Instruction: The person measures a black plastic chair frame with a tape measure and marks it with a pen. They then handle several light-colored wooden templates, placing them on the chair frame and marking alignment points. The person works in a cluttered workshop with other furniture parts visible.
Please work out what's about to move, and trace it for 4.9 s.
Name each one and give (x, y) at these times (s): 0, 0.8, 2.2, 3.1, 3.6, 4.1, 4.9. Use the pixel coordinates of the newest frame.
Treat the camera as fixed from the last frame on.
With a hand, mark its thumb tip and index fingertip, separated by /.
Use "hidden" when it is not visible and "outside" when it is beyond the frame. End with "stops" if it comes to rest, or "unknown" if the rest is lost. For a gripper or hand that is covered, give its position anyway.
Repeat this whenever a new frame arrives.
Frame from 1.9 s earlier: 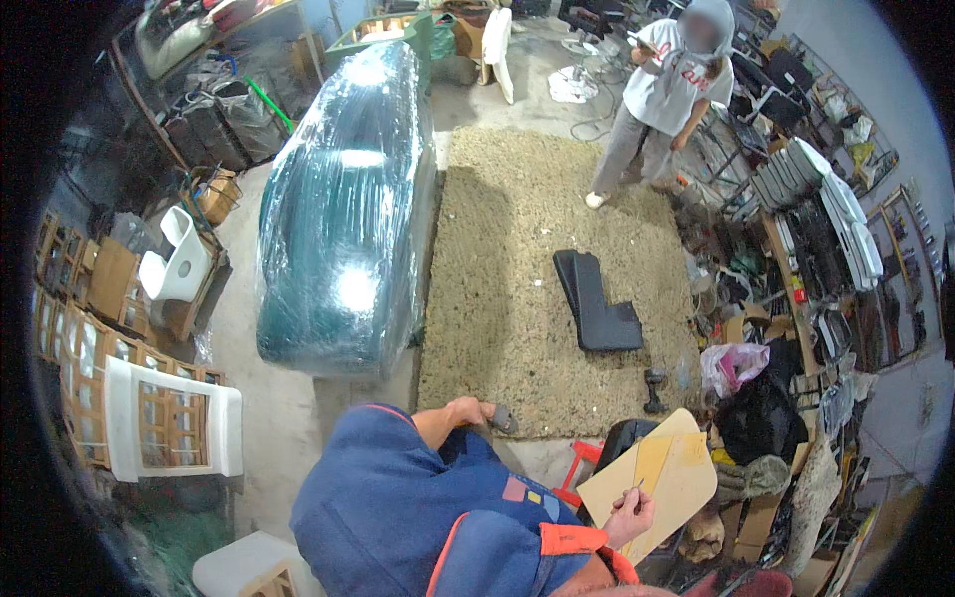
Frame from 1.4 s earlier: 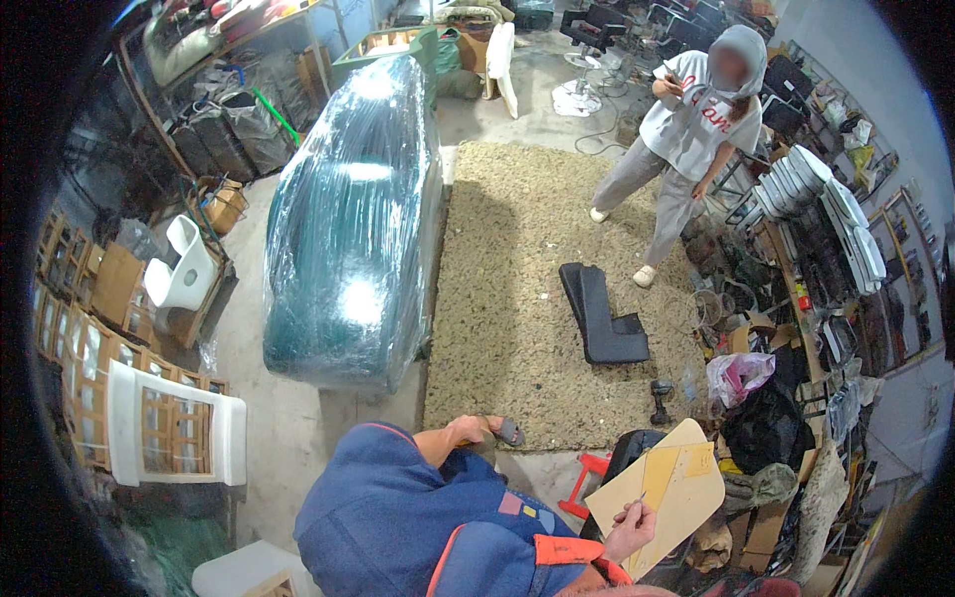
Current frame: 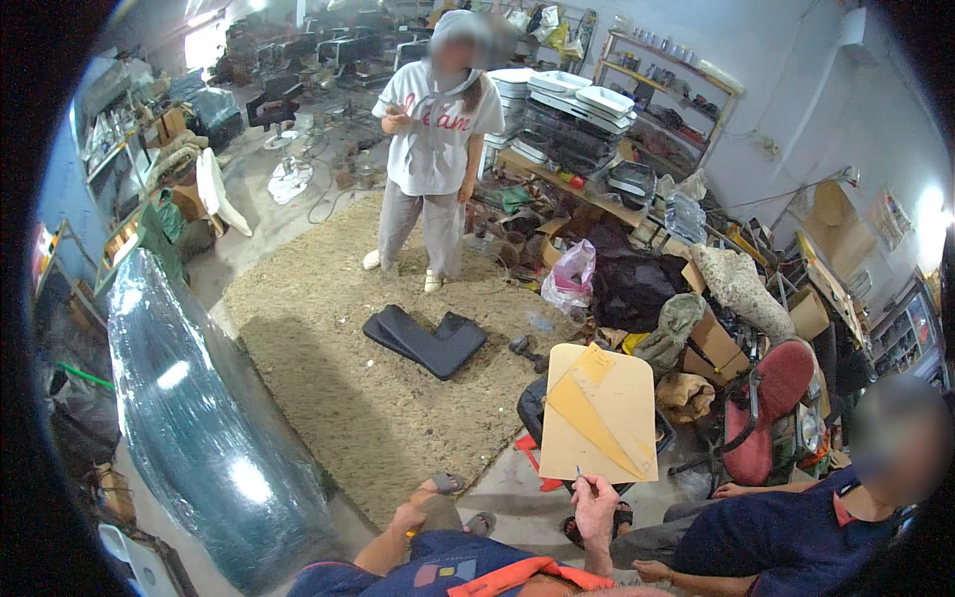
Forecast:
yellow tape measure: hidden (407, 530) (422, 530) hidden hidden (399, 583) hidden
thin blue pen: (579, 473) (577, 471) (591, 472) (608, 481) (586, 493) (503, 518) outside
left hand: (429, 517)/(420, 516) (430, 513)/(420, 513) (438, 508)/(435, 506) (442, 511)/(448, 493) (434, 538)/(431, 540) (407, 569)/(397, 572) (371, 591)/(363, 590)
right hand: (581, 481)/(578, 481) (579, 478)/(577, 481) (593, 477)/(590, 480) (608, 491)/(605, 491) (589, 502)/(586, 503) (505, 526)/(505, 526) outside

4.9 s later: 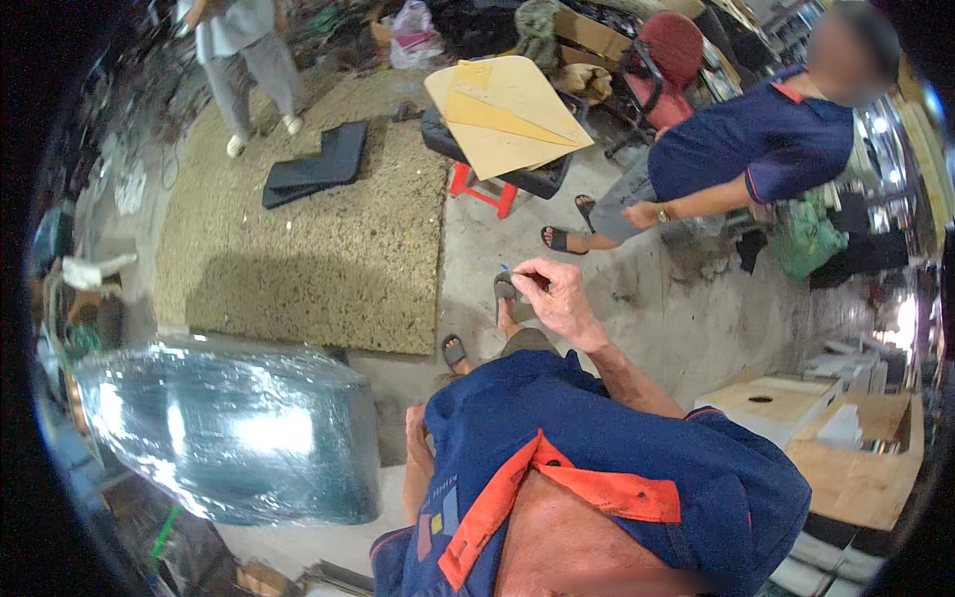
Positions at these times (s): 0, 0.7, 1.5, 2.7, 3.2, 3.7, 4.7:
thin blue pen: (507, 270) hidden hidden (815, 429) hidden hidden hidden
left hand: (432, 404)/(428, 411) (426, 388)/(421, 394) (447, 467)/(444, 450) (489, 500)/(485, 487) (490, 496)/(483, 477) (479, 481)/(473, 464) (496, 483)/(492, 465)
right hand: (518, 282)/(517, 275) (532, 293)/(529, 287) (511, 202)/(493, 195) unknown

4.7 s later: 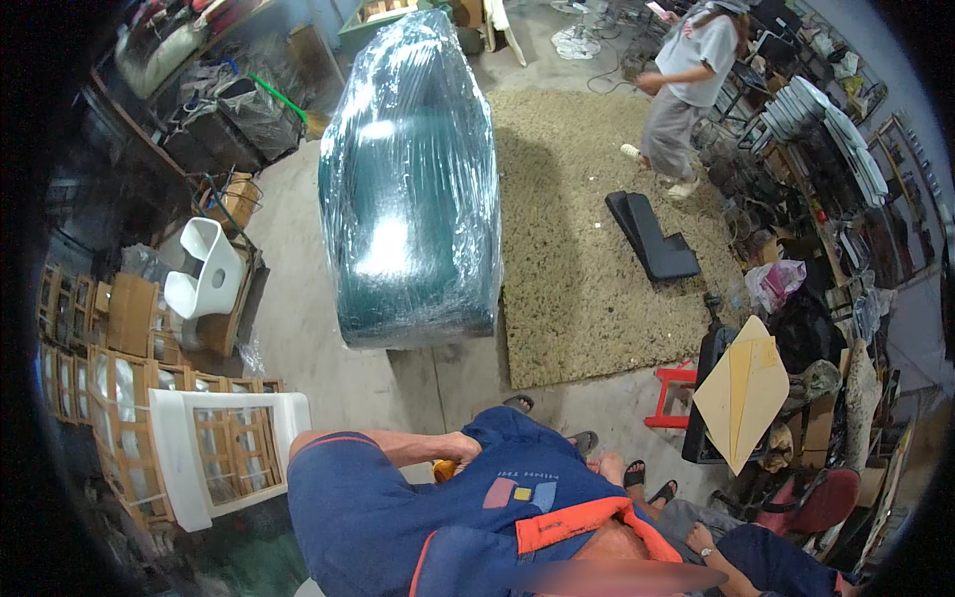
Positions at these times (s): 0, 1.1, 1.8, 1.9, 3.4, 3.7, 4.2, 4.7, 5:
yellow tape measure: (443, 470) (447, 473) (443, 472) (442, 472) hidden hidden hidden hidden outside
left hand: (444, 476)/(460, 469) (445, 478)/(465, 473) (454, 480)/(460, 473) (453, 480)/(460, 473) (524, 478)/(520, 470) (553, 489)/(549, 481) (584, 510)/(577, 506) (614, 572)/(610, 566) outside
right hand: (599, 456)/(597, 455) (599, 457)/(596, 459) (599, 469)/(595, 470) (599, 470)/(594, 472) (544, 564)/(541, 560) (522, 583)/(518, 577) outside outside outside

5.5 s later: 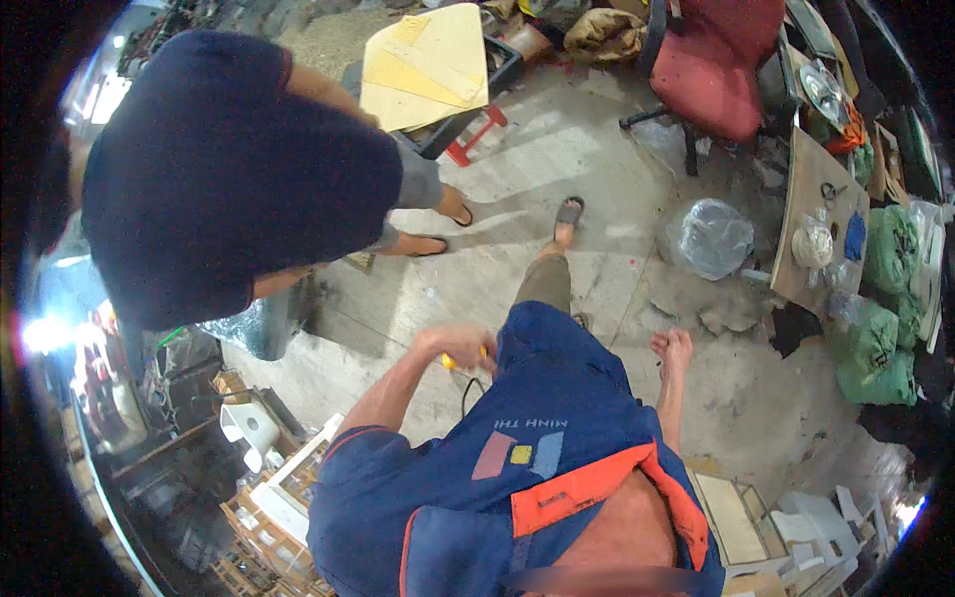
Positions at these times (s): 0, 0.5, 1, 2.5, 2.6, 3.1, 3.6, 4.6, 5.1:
yellow tape measure: (449, 361) (567, 169) (516, 195) hidden hidden (475, 91) (496, 85) (543, 156) (516, 154)
thin blue pen: hidden hidden hidden (500, 46) (490, 43) (479, 36) (468, 30) outside hidden
long narrow yellow and tan template strip: (418, 81) (418, 81) (418, 81) (418, 81) (418, 81) (448, 48) (464, 35) (455, 11) (394, 90)
left hand: (487, 373)/(487, 362) (572, 161)/(559, 159) (526, 175)/(520, 186) (465, 96)/(460, 104) (460, 100)/(457, 108) (469, 78)/(463, 79) (491, 71)/(483, 71) (516, 138)/(525, 144) (486, 138)/(496, 142)
right hand: (672, 329)/(669, 330) (658, 152)/(657, 156) (618, 91)/(619, 93) (506, 47)/(509, 49) (493, 43)/(495, 46) (464, 35)/(470, 36) (459, 38)/(463, 37) (459, 7)/(463, 4) (400, 70)/(402, 71)

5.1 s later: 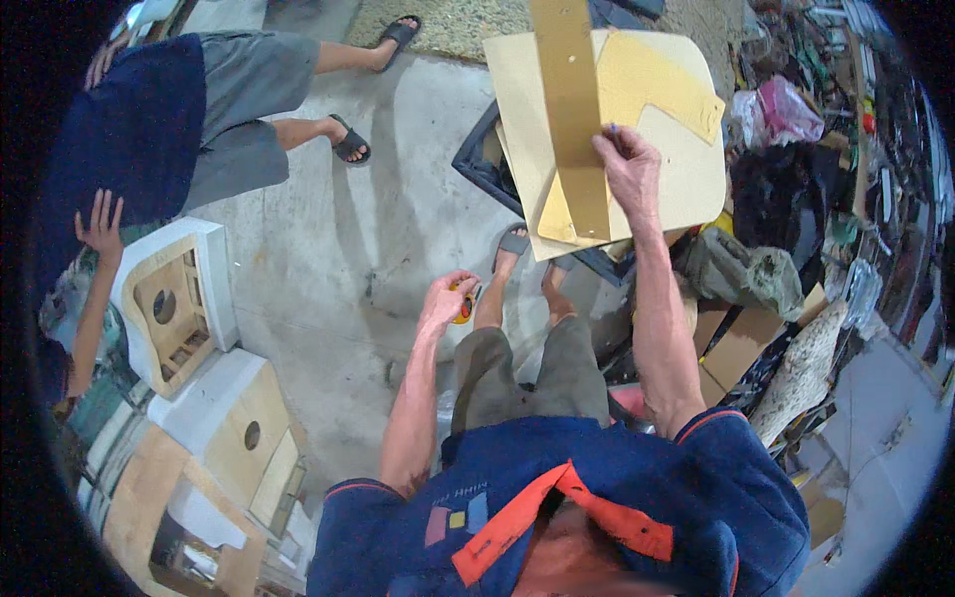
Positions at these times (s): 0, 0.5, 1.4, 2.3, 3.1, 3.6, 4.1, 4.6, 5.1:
yellow tape measure: (463, 306) (462, 265) (575, 156) stops
thin blue pen: hidden hidden hidden (708, 224) (669, 190) (661, 223) (683, 188) (603, 240) hidden
long narrow yellow and tan template strip: (571, 104) (469, 169) (704, 238) (705, 202) (644, 185) (656, 202) (650, 177) (623, 179) (620, 176)
white string: (605, 234) (605, 234) (605, 234) (605, 234) (607, 232) (611, 230) (612, 217) stops
left hand: (474, 279)/(474, 283) (461, 233)/(465, 233) (590, 165)/(583, 142) (555, 250)/(554, 236) (553, 257)/(553, 244) (548, 248)/(552, 226) (566, 233)/(568, 226) (552, 229)/(555, 231) (554, 231)/(553, 230)
right hand: (599, 141)/(599, 139) (539, 188)/(536, 178) (713, 250)/(715, 259) (699, 222)/(697, 217) (659, 190)/(655, 193) (648, 221)/(645, 224) (667, 191)/(664, 192) (595, 238)/(589, 235) (572, 231)/(567, 228)

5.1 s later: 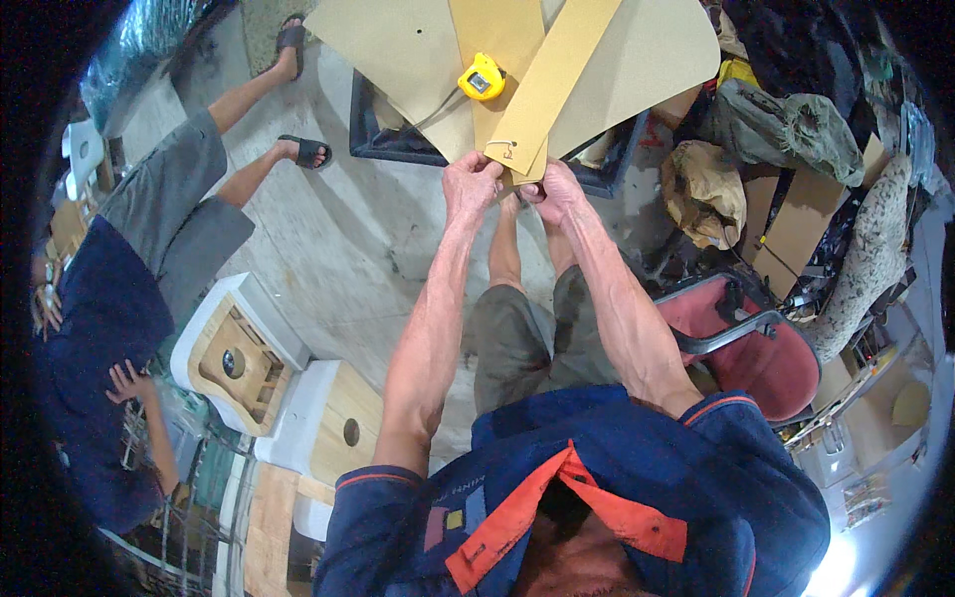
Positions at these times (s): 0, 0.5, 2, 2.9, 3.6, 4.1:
thin blue pen: hidden hidden (556, 208) (572, 225) (586, 294) (619, 285)
long narrow yellow and tan template strip: (563, 63) (548, 69) (527, 92) (532, 96) (547, 50) (492, 46)
white string: (501, 145) (485, 142) (530, 189) (537, 201) (555, 248) (581, 249)
left hand: (500, 165)/(501, 164) (479, 153)/(484, 158) (483, 178)/(485, 180) (491, 189)/(493, 190) (530, 136)/(518, 116) (507, 145)/(516, 128)
right hand: (523, 156)/(516, 155) (503, 158)/(502, 162) (540, 215)/(535, 212) (553, 238)/(549, 231) (585, 310)/(578, 305) (612, 297)/(604, 292)

